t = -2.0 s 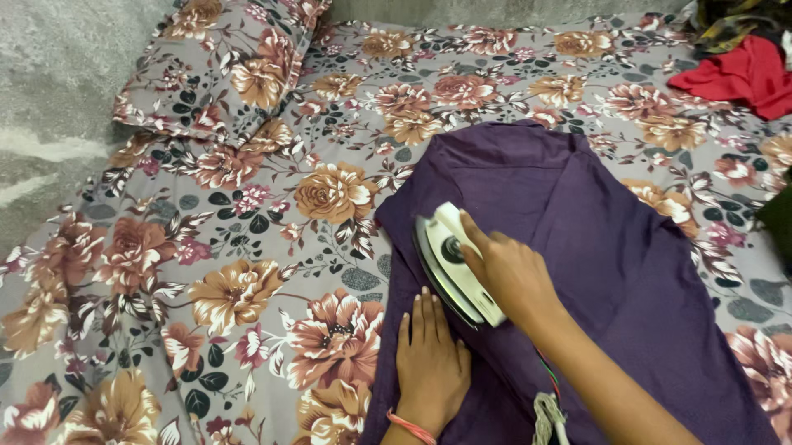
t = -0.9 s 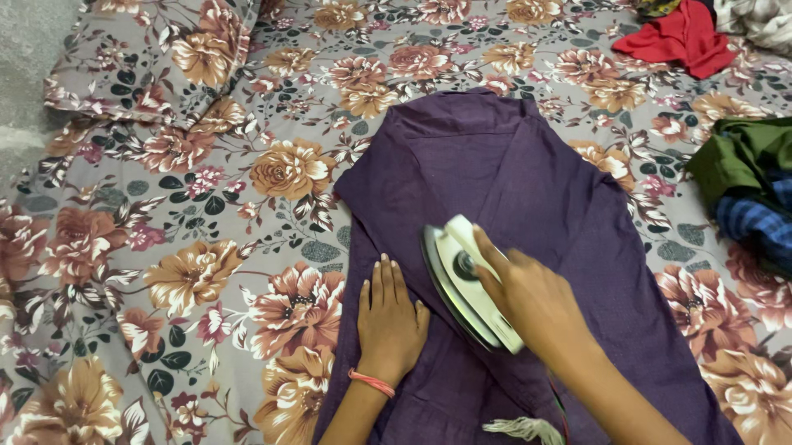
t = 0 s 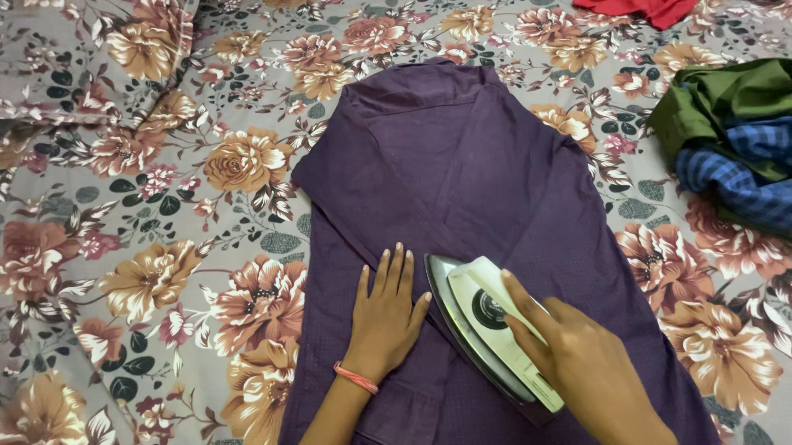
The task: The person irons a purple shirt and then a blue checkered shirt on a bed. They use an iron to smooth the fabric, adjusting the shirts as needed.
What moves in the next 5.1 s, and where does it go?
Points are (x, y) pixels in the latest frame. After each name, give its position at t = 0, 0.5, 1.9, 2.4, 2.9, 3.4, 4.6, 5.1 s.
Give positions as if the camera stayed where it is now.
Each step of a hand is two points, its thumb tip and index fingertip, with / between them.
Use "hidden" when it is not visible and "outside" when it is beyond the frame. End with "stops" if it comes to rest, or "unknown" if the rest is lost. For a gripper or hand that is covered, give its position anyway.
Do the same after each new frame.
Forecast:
white clothes iron: (493, 329) (508, 342) (512, 354) (578, 381) (626, 363) (732, 386) (709, 298) hidden
left hand: (428, 295)/(406, 253) (427, 295)/(404, 253) (428, 297)/(408, 254) (425, 297)/(407, 255) (423, 297)/(404, 255) (418, 291)/(399, 249) (338, 289)/(304, 261) (304, 303)/(287, 294)
right hand: (514, 329)/(507, 268) (532, 349)/(529, 293) (541, 356)/(534, 298) (607, 388)/(604, 329) (655, 371)/(669, 321) (767, 381)/outside (477, 269)/(484, 250) (334, 226)/(346, 221)

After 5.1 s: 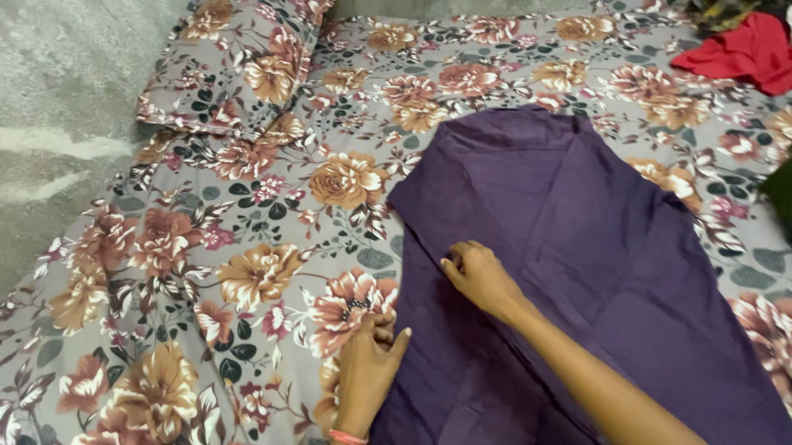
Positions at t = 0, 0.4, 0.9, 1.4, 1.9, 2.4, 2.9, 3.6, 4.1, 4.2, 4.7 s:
purple shirt: (557, 284) (557, 284) (525, 247) (520, 238) (429, 238) (350, 265) (347, 297) (350, 325) (348, 332) (346, 329) (344, 317)
left hand: (408, 333)/(389, 321) (402, 335)/(384, 321) (412, 356)/(393, 341) (420, 356)/(410, 333) (282, 332)/(281, 320) (167, 351)/(173, 347) (163, 391)/(183, 390) outside outside outside (268, 429)/(234, 394)
right hand: (444, 261)/(452, 258) (392, 207)/(413, 201) (400, 180)/(419, 178) (423, 163)/(420, 171) (344, 149)/(341, 160) (258, 175)/(277, 164) (311, 325)/(307, 280) outside outside outside outside/(393, 418)

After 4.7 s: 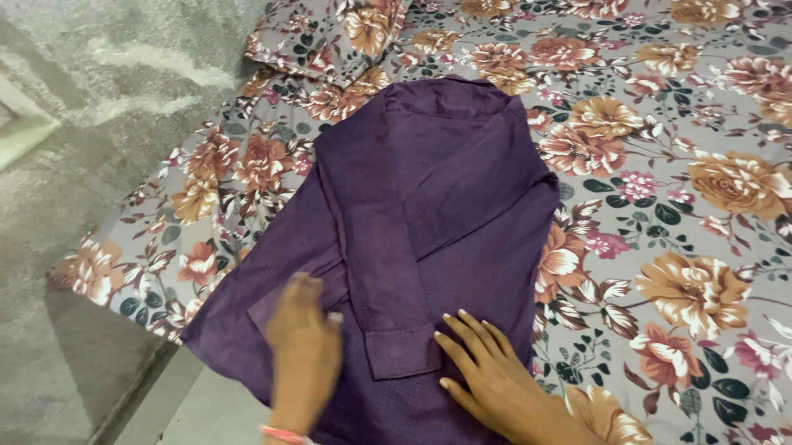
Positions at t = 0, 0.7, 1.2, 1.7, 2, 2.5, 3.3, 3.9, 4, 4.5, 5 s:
blue checkered shirt: hidden outside outside outside outside outside outside outside outside (768, 377) (773, 405)
left hand: (334, 318)/(313, 283) (544, 427)/(529, 366) (717, 401)/(698, 336) (741, 377)/(726, 315) (757, 354)/(748, 297) (775, 340)/(764, 288) (767, 321)/(785, 306) (716, 309)/(722, 291) (715, 340)/(721, 297) (610, 287)/(614, 286) (648, 335)/(661, 338)
right hand: (442, 384)/(438, 335) (553, 436)/(552, 381) outside outside outside outside outside (712, 395)/(701, 384) (735, 370)/(727, 354) (665, 389)/(678, 348) outside

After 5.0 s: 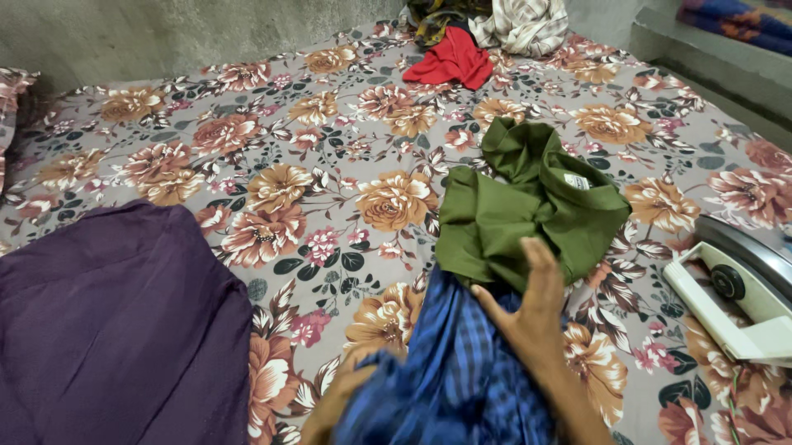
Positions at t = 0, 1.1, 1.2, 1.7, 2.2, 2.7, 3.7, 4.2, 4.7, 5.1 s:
blue checkered shirt: (452, 377) (405, 352) (408, 350) (415, 300) (423, 298) (412, 350) (501, 332) (404, 345) (395, 347) (385, 355)
olive green shirt: (530, 208) (568, 218) (567, 219) (553, 211) (616, 130) (606, 132) stops
left hand: (376, 362)/(391, 352) (388, 331)/(363, 309) (401, 338)/(381, 312) (429, 297)/(391, 277) (442, 291)/(400, 272) (342, 311)/(363, 299) (381, 327)/(375, 301) (303, 338)/(333, 323) (304, 332)/(313, 324) (409, 334)/(376, 297)
right hand: (481, 290)/(524, 242) (550, 253)/(629, 229) (518, 267)/(609, 225) (561, 235)/(569, 233) (567, 182)/(605, 156) (461, 342)/(462, 325) (647, 329)/(607, 299) (560, 328)/(503, 315) (464, 369)/(466, 323) (453, 406)/(449, 380)

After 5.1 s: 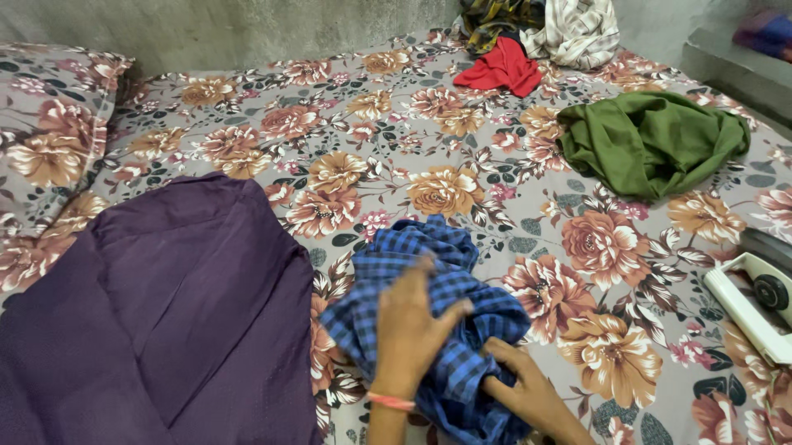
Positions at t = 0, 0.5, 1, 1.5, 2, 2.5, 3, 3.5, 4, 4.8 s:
blue checkered shirt: (433, 321) (492, 320) (468, 308) (413, 313) (421, 308) (455, 302) (479, 339) (438, 167) stops
left hand: (459, 302)/(430, 267) (266, 309)/(238, 315) (484, 342)/(473, 295) (363, 296)/(384, 289) (338, 289)/(343, 285) (404, 324)/(388, 290) (376, 330)/(388, 306) (406, 207)/(375, 188) (448, 287)/(445, 281) (481, 255)/(470, 228)
right hand: (488, 380)/(486, 356) (691, 358)/(697, 335) (605, 297)/(577, 284) (458, 273)/(464, 233) (512, 268)/(497, 243) (541, 274)/(543, 270) (603, 311)/(595, 303) (535, 202)/(545, 192) (493, 249)/(491, 224) (518, 240)/(526, 231)

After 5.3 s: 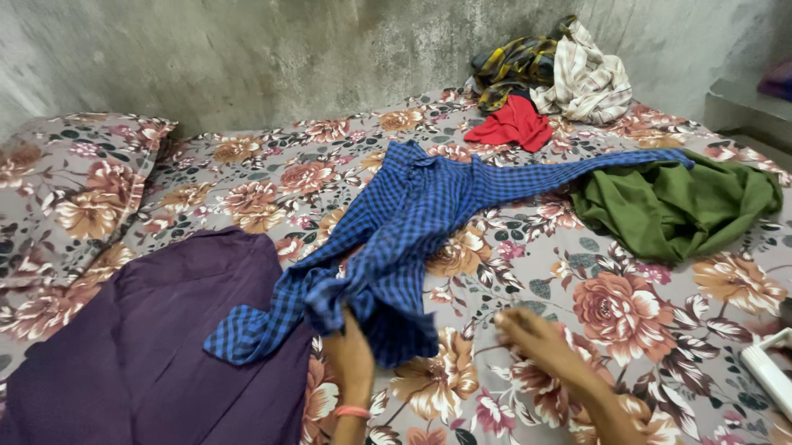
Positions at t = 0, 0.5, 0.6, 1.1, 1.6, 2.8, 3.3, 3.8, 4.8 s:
blue checkered shirt: (408, 241) (407, 238) (405, 242) (453, 273) (460, 286) (458, 273) (458, 279) (464, 291) (498, 351)
left hand: (345, 301)/(345, 297) (356, 333)/(342, 324) (355, 338)/(339, 328) (360, 362)/(363, 341) (385, 407)/(377, 393) (402, 358)/(383, 333) (414, 417)/(379, 356) (371, 435)/(367, 410) (394, 375)/(421, 385)
right hand: (501, 317)/(495, 320) (410, 321)/(411, 316) (417, 320)/(415, 316) (629, 303)/(604, 304) (595, 354)/(605, 334) (518, 329)/(511, 329) (597, 404)/(606, 338) (651, 404)/(632, 397) (503, 440)/(472, 417)

